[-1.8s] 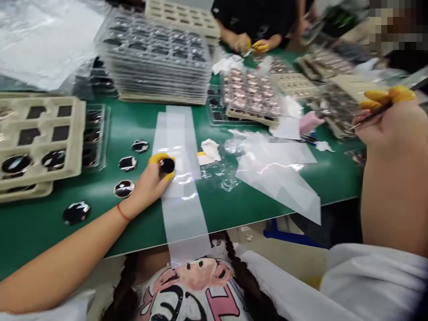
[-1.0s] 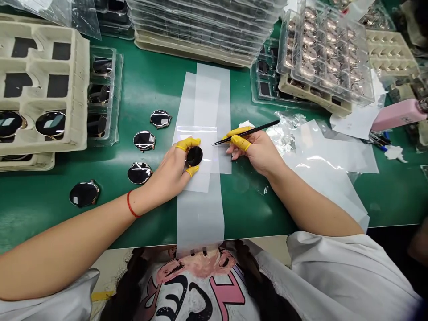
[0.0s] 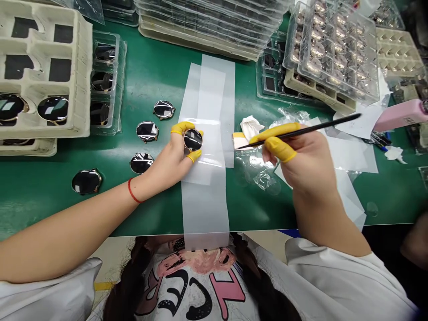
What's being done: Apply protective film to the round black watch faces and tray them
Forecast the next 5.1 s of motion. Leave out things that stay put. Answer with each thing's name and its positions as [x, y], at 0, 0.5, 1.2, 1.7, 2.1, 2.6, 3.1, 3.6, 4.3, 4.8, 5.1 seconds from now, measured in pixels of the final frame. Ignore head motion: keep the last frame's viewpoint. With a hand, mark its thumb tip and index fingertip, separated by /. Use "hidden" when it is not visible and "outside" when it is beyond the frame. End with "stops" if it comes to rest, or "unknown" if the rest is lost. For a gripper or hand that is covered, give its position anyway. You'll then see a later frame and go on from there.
black tweezers: [300, 131] [275, 146] [273, 145] [277, 145] [280, 145] stops
round black watch face: [193, 140] [210, 163] [210, 163] [210, 164] stops
left hand: [198, 153]/[195, 131] [214, 175]/[217, 152] [212, 177]/[217, 153] [213, 178]/[217, 154] [213, 179]/[217, 153] [213, 180]/[218, 154] stops
right hand: [263, 137]/[255, 140] [257, 146]/[248, 153] [255, 143]/[245, 148] [256, 144]/[248, 148] [258, 147]/[248, 150] [257, 149]/[249, 151] [257, 148]/[250, 151] [258, 148]/[250, 151] [257, 148]/[251, 152] [257, 149]/[250, 151] [256, 149]/[250, 155]

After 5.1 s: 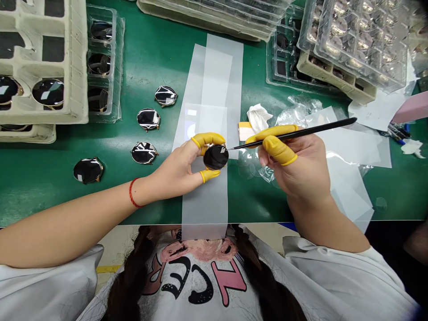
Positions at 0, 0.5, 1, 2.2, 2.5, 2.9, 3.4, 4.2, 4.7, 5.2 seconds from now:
black tweezers: [295, 134] [295, 134] [300, 135] [301, 135] [299, 135] [321, 130] [305, 114] [305, 116] [270, 138] [259, 124]
round black watch face: [216, 157] [216, 157] [215, 155] [216, 158] [216, 158] [215, 152] [153, 74] [150, 72] stops
round black watch face: hidden hidden hidden hidden hidden outside outside outside outside [231, 145]
left hand: [218, 172]/[225, 145] [218, 172]/[225, 145] [217, 171]/[223, 144] [217, 172]/[225, 146] [217, 172]/[225, 146] [216, 165]/[221, 134] [150, 83]/[136, 38] outside [16, 31]/outside [227, 163]/[235, 134]
right hand: [267, 137]/[258, 144] [268, 138]/[259, 142] [270, 139]/[259, 143] [267, 140]/[259, 142] [267, 139]/[260, 145] [289, 128]/[275, 129] [273, 111]/[274, 115] [271, 114]/[274, 118] [278, 115]/[265, 129] [238, 146]/[236, 142]

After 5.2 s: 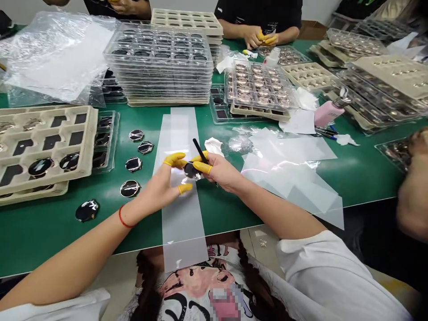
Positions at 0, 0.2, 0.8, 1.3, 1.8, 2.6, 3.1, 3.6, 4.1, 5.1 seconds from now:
black tweezers: [200, 152] [195, 162] [189, 177] [186, 186] [225, 150] [176, 204] [187, 191] [257, 123] [202, 162] [206, 161]
round black watch face: [191, 169] [188, 176] [186, 186] [184, 181] [183, 176] [178, 186] [183, 180] [183, 175] [171, 163] [181, 172]
crumpled white wiping cloth: [213, 145] [213, 145] [213, 145] [213, 145] [211, 146] [179, 187] [186, 174] [225, 139] stops
left hand: [189, 182]/[188, 161] [192, 188]/[190, 165] [194, 191]/[190, 173] [186, 187]/[185, 173] [191, 184]/[187, 166] [189, 189]/[188, 172] [189, 189]/[189, 173] [186, 187]/[187, 165] [177, 174]/[174, 157] [182, 182]/[183, 166]
right hand: [187, 167]/[192, 166] [188, 171]/[193, 169] [188, 182]/[184, 178] [186, 184]/[185, 181] [209, 157]/[209, 157] [185, 184]/[179, 188] [187, 177]/[180, 177] [244, 122]/[229, 124] [188, 172]/[194, 169] [191, 174]/[196, 174]

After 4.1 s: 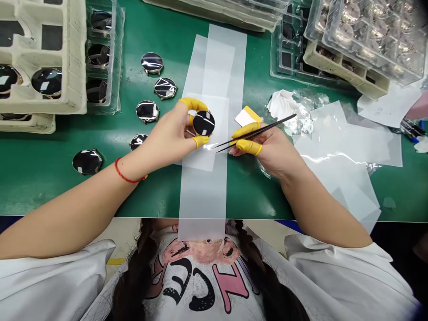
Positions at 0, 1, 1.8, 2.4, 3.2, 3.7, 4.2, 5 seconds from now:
black tweezers: [255, 133] [260, 132] [300, 131] [300, 125] [316, 113] [311, 115] [307, 114] [261, 123]
round black watch face: [203, 123] [212, 139] [219, 147] [223, 154] [199, 115] [136, 85] stops
round black watch face: hidden hidden hidden hidden outside outside outside [234, 147]
left hand: [207, 141]/[207, 114] [211, 153]/[216, 131] [218, 161]/[225, 137] [221, 167]/[229, 142] [194, 132]/[196, 103] [125, 80]/[105, 38] outside [230, 170]/[233, 127]
right hand: [232, 145]/[233, 139] [233, 147]/[233, 146] [272, 137]/[268, 138] [271, 131]/[270, 130] [283, 113]/[285, 108] [275, 117]/[274, 113] [269, 120]/[271, 120] [237, 141]/[237, 138]

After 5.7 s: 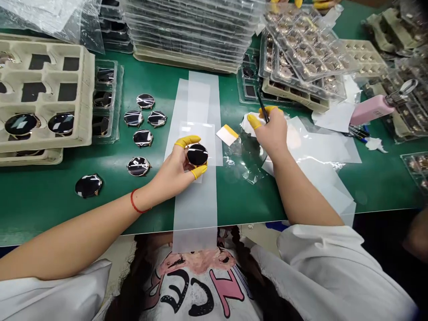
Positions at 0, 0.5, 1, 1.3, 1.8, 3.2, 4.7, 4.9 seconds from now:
black tweezers: [263, 109] [212, 164] [228, 149] [238, 140] [239, 139] [257, 140] stops
round black watch face: [197, 155] [205, 163] [165, 117] [189, 141] [196, 147] [207, 162] stops
crumpled white wiping cloth: [250, 124] [205, 149] [238, 129] [256, 118] stops
left hand: [205, 168]/[199, 143] [209, 174]/[207, 154] [185, 138]/[173, 112] [195, 156]/[194, 134] [196, 160]/[199, 141] [209, 175]/[213, 154] stops
right hand: [249, 121]/[255, 118] [208, 165]/[196, 166] unknown

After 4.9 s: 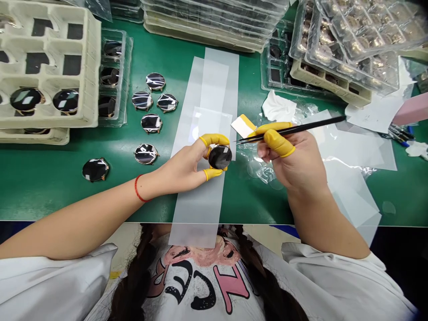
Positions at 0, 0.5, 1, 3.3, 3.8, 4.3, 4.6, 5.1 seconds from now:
black tweezers: [291, 130] [279, 121] [270, 128] outside [352, 58] [283, 112] [264, 124] [255, 140]
round black watch face: [220, 157] [190, 106] [166, 66] stops
round black watch face: hidden outside outside outside outside outside outside [230, 162]
right hand: [266, 131]/[259, 138] [259, 117]/[252, 124] [245, 131]/[247, 130] [395, 20]/[406, 11] unknown

